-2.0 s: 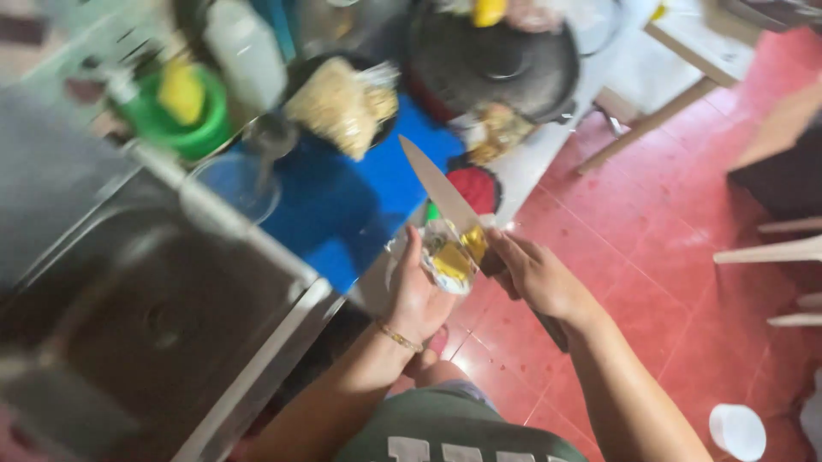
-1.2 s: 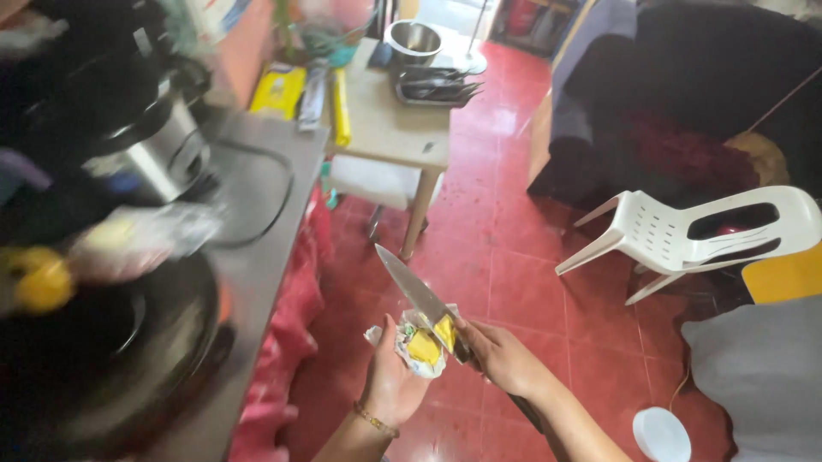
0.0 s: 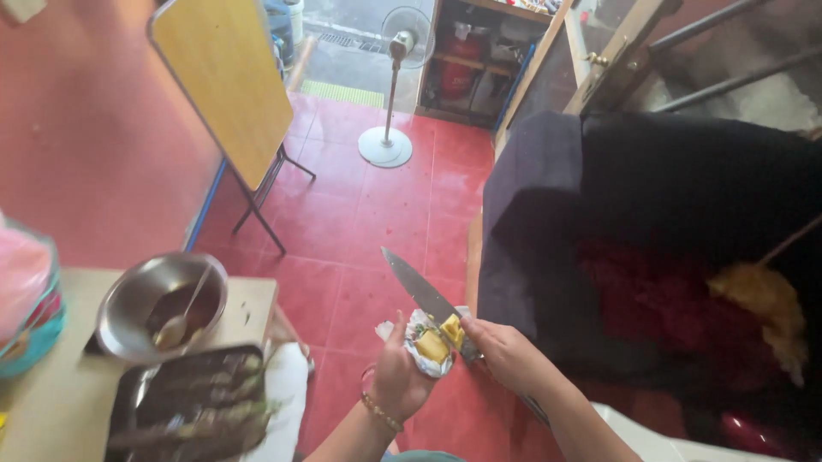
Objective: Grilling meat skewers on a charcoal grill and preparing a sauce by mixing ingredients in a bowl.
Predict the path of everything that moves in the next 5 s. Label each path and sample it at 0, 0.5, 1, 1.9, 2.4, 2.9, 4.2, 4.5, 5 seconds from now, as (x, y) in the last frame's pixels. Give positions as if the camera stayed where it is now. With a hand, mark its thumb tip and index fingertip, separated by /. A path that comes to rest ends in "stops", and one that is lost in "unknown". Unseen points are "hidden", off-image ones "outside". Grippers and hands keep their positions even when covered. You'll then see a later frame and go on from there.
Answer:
large steel kitchen knife: (452, 327) (423, 152) (248, 172) (151, 303) (147, 312) (152, 305) (148, 312) (143, 309) (161, 315)
butter block in open wrapper: (430, 345) (410, 169) (287, 226) outside outside outside stops
small cut piece of butter: (452, 330) (424, 153) (248, 173) (148, 308) (153, 326) hidden hidden hidden hidden
left hand: (403, 309)/(445, 309) (381, 155)/(409, 145) (247, 243)/(266, 224) outside outside outside (191, 298)/(158, 318) (189, 322)/(170, 323) (203, 336)/(183, 336)
right hand: (465, 318)/(470, 353) (431, 144)/(441, 168) (246, 157)/(293, 177) (138, 302)/(177, 293) (139, 327)/(179, 303) (132, 320)/(179, 301) (117, 290)/(139, 301) (119, 278)/(154, 295) (125, 292)/(133, 264)

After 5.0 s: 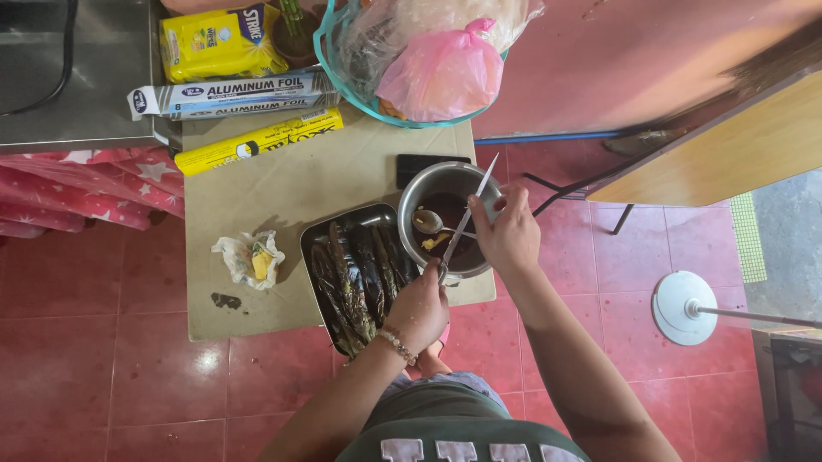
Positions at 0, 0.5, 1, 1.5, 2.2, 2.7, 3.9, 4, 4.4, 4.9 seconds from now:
large steel kitchen knife: (456, 237) (452, 239) (443, 245) (421, 240) (357, 250) (206, 279) (218, 264) stops
left hand: (443, 290)/(439, 263) (439, 290)/(436, 263) (415, 290)/(420, 257) (399, 280)/(403, 248) (358, 289)/(354, 264) (249, 320)/(232, 314) (236, 304)/(206, 293) (224, 302)/(194, 291) (278, 266)/(255, 241) (384, 258)/(377, 227)
right hand: (474, 200)/(505, 193) (479, 207)/(505, 193) (490, 222)/(479, 205) (478, 220)/(471, 215) (447, 233)/(449, 235) (451, 236)/(456, 231) (446, 223)/(443, 219) (446, 213)/(448, 213) (453, 212)/(445, 205) (460, 228)/(444, 222)

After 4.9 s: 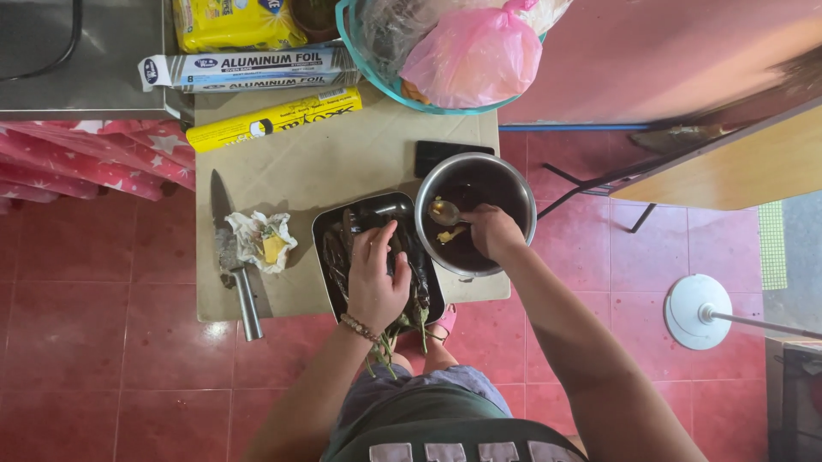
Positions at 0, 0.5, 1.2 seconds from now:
left hand: (398, 254)/(393, 222) (386, 265)/(380, 233) (424, 261)/(420, 231)
right hand: (477, 224)/(460, 216) (471, 222)/(466, 214) (472, 216)/(478, 214)

